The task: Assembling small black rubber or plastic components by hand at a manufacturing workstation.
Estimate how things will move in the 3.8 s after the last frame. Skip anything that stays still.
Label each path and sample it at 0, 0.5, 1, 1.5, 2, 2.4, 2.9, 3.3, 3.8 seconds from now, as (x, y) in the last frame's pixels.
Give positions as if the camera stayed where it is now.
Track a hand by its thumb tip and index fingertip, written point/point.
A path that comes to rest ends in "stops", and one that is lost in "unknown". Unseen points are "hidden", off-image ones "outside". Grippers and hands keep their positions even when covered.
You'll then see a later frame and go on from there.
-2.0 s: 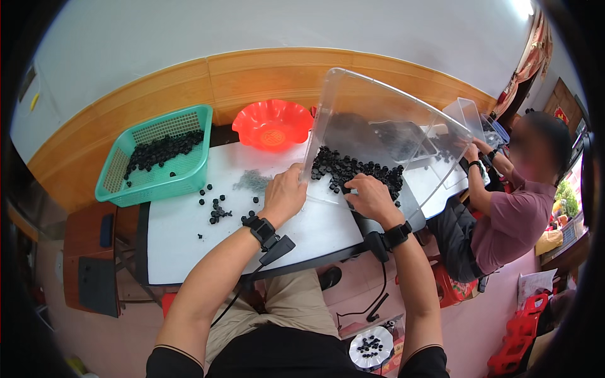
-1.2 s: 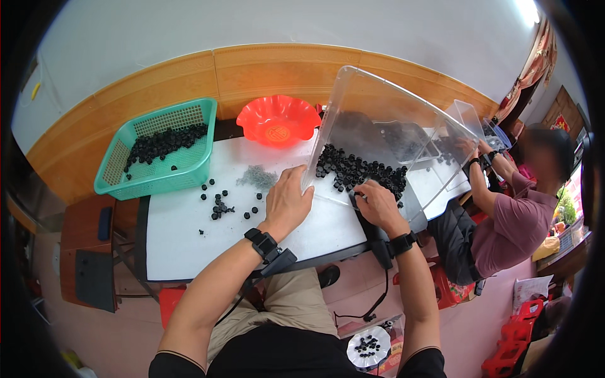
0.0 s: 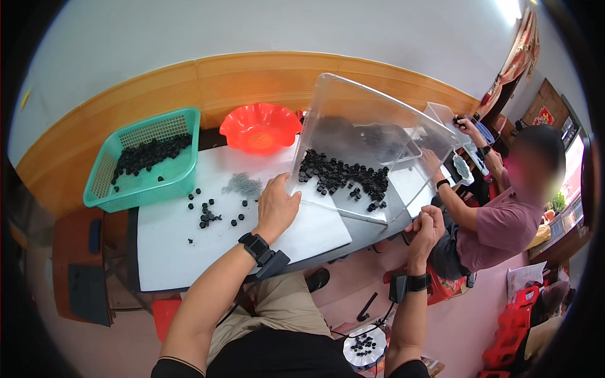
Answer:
clear plastic bin of black parts: (369, 149) (366, 150) (377, 152) (387, 156) (393, 158) (393, 155) (395, 152) (389, 150) (387, 152)
left hand: (298, 194)/(288, 176) (290, 187)/(288, 177) (299, 175)/(300, 167) (312, 164)/(313, 158) (317, 159)/(318, 154) (320, 152)/(321, 148) (323, 147)/(326, 143) (321, 153)/(317, 145) (327, 183)/(328, 178)
right hand: (425, 211)/(421, 207) (397, 207)/(398, 211) (404, 210)/(406, 215) (405, 221)/(407, 226) (402, 223)/(406, 229) (400, 223)/(403, 230) (396, 219)/(399, 226) stops

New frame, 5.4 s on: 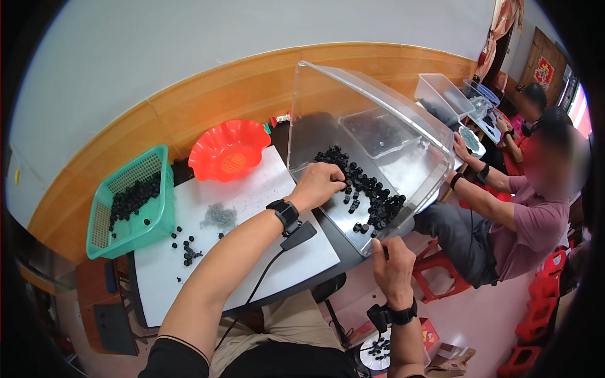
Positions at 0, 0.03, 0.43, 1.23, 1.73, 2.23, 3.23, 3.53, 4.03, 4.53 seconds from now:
white work mat sheet: (225, 236) (225, 236) (225, 236) (225, 236) (225, 236) (225, 236) (225, 236) (225, 236) (225, 241) (220, 255)
small black round cap: hidden hidden hidden hidden hidden hidden (156, 286) (135, 280) hidden hidden
left hand: (341, 185)/(340, 180) (340, 184)/(338, 179) (312, 195)/(309, 193) (281, 254)/(281, 249) (285, 261)/(286, 258) (277, 267)/(280, 263) (152, 289)/(151, 284) (127, 273)/(129, 270) (118, 232)/(132, 242) (122, 228)/(130, 236)
right hand: (375, 242)/(383, 247) (375, 242)/(383, 248) (375, 242)/(383, 247) (382, 233)/(389, 239) (384, 230)/(390, 238) (382, 232)/(389, 239) (364, 263)/(362, 254) (320, 239)/(320, 225) (315, 217)/(319, 212) (308, 219)/(309, 214)

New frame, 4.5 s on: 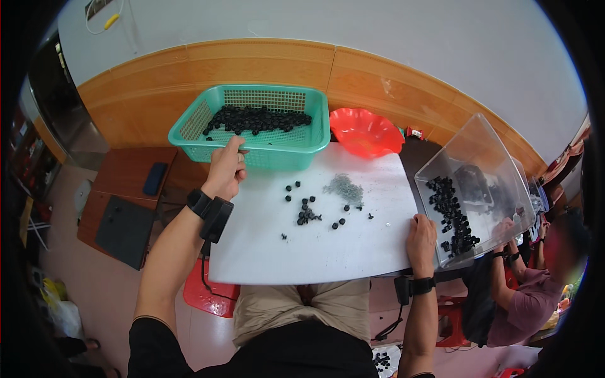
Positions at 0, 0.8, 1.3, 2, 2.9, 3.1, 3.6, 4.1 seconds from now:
left hand: (242, 138)/(245, 151) (244, 137)/(245, 150) (245, 139)/(246, 151) (245, 142)/(244, 155) (242, 157)/(243, 174) (249, 173)/(246, 188) (252, 199)/(246, 211) (258, 209)/(252, 220)
right hand: (415, 222)/(417, 219) (410, 223)/(414, 223) (406, 222)/(410, 222) (405, 223)/(408, 221) (452, 262)/(457, 259) (454, 269)/(456, 265) (467, 265)/(466, 270) (453, 251)/(452, 258)

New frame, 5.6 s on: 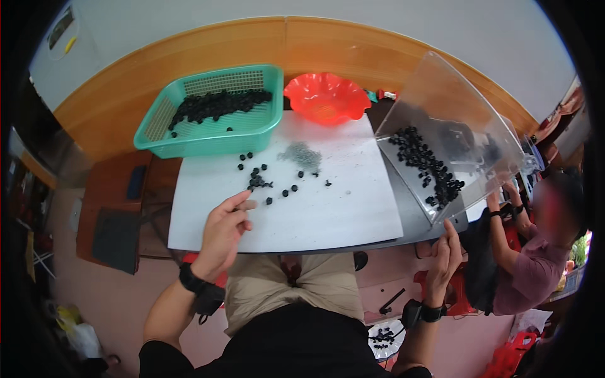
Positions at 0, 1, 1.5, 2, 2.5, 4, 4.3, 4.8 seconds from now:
left hand: (244, 213)/(250, 195) (304, 225)/(311, 224) (301, 225)/(310, 224) (299, 219)/(307, 218) (302, 221)/(308, 220) (300, 212)/(310, 213) (307, 217)/(315, 219) (310, 218)/(314, 217)
right hand: (443, 238)/(445, 226) (315, 228)/(317, 219) (312, 226)/(317, 215) (325, 172)/(325, 168) (332, 170)/(326, 164) (317, 228)/(314, 219) (319, 226)/(316, 216) (317, 232)/(314, 211)

